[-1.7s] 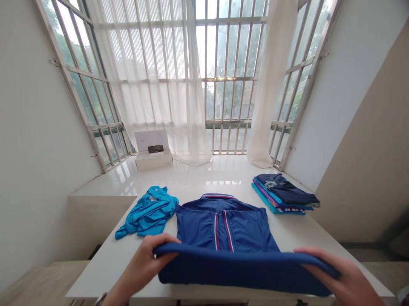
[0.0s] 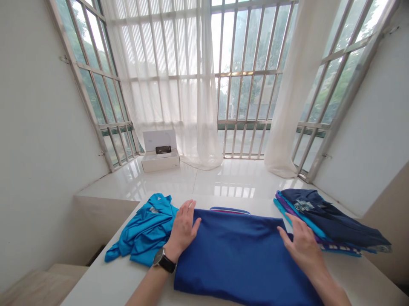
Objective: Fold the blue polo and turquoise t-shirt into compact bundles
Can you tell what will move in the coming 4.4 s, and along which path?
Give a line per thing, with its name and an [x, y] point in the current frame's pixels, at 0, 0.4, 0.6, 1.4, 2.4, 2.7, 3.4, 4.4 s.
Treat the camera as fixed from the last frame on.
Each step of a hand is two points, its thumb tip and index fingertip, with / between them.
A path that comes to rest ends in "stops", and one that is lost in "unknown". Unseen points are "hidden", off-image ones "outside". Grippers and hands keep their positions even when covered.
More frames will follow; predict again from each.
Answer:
blue polo shirt: [235, 253] [235, 250] [233, 247] [235, 252] [234, 251] [236, 254] [235, 247] [232, 245]
left hand: [199, 220]/[198, 205] [213, 239]/[211, 219] [218, 244]/[209, 221] [234, 299]/[232, 260] [196, 296]/[208, 294] [213, 275]/[220, 268] [219, 275]/[222, 274] [247, 302]/[238, 263]
right hand: [276, 227]/[280, 216] [234, 245]/[244, 226] [236, 236]/[238, 216] [229, 266]/[232, 238] [221, 303]/[219, 281] [216, 269]/[217, 274] [238, 242]/[240, 252] [244, 247]/[237, 239]

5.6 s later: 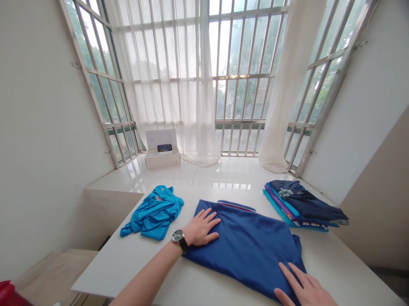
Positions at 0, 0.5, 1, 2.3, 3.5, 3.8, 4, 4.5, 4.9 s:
blue polo shirt: [242, 241] [232, 243] [227, 235] [225, 235] [223, 235] [223, 235] [222, 237] [225, 261] [223, 244]
left hand: [220, 237]/[222, 221] [223, 236]/[212, 219] [219, 214]/[220, 204] [242, 249]/[246, 260] outside/[257, 268] outside/[255, 270] outside/[239, 266] outside/[221, 299] [197, 270]/[201, 271]

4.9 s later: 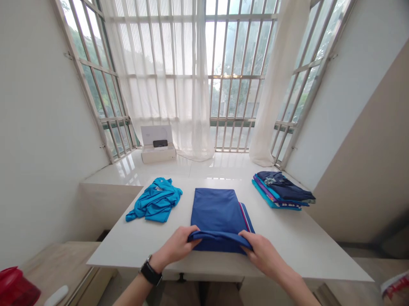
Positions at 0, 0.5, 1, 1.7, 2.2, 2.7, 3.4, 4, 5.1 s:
blue polo shirt: [219, 219] [219, 216] [221, 211] [219, 205] [215, 203] [216, 215] stops
left hand: [199, 240]/[202, 241] [197, 222]/[192, 232] [216, 233]/[221, 218] [233, 235]/[229, 213] [210, 220]/[202, 207] [226, 211]/[223, 207] [212, 207]/[210, 197] [216, 203]/[215, 192] [217, 203]/[205, 189]
right hand: [246, 246]/[238, 242] [235, 223]/[245, 232] [237, 219]/[244, 231] [234, 221]/[232, 214] [226, 212]/[229, 200] [226, 204]/[222, 196] [216, 205]/[220, 194] [218, 201]/[222, 193] [218, 200]/[223, 192]

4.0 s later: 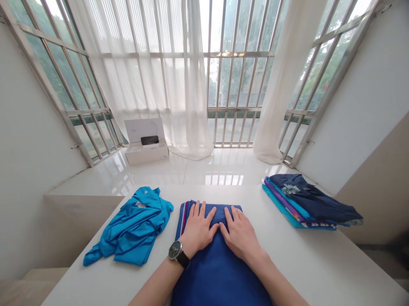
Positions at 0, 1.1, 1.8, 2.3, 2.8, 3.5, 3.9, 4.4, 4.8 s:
left hand: [218, 224]/[216, 207] [219, 225]/[202, 202] [218, 223]/[201, 202] [218, 224]/[201, 202] [223, 234]/[218, 209] [220, 229]/[216, 209] [219, 224]/[215, 204] outside/[222, 270] [222, 304]/[219, 270]
right hand: [221, 221]/[225, 207] [220, 219]/[226, 204] [221, 219]/[229, 204] [221, 219]/[229, 204] [221, 221]/[225, 206] [222, 225]/[226, 208] [221, 220]/[226, 204] [223, 238]/[219, 221] outside/[227, 268]

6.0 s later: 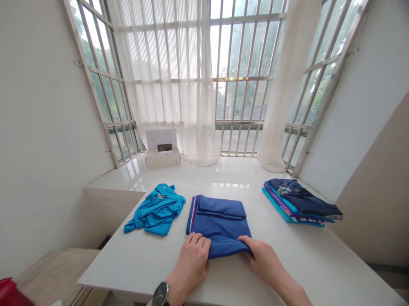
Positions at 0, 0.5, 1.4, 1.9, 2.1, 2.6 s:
left hand: [206, 263]/[212, 249] [202, 220]/[201, 225] [204, 218]/[199, 221] [200, 214]/[197, 223] stops
right hand: [250, 253]/[236, 241] [243, 228]/[243, 231] [239, 220]/[243, 228] [242, 220]/[246, 228] stops

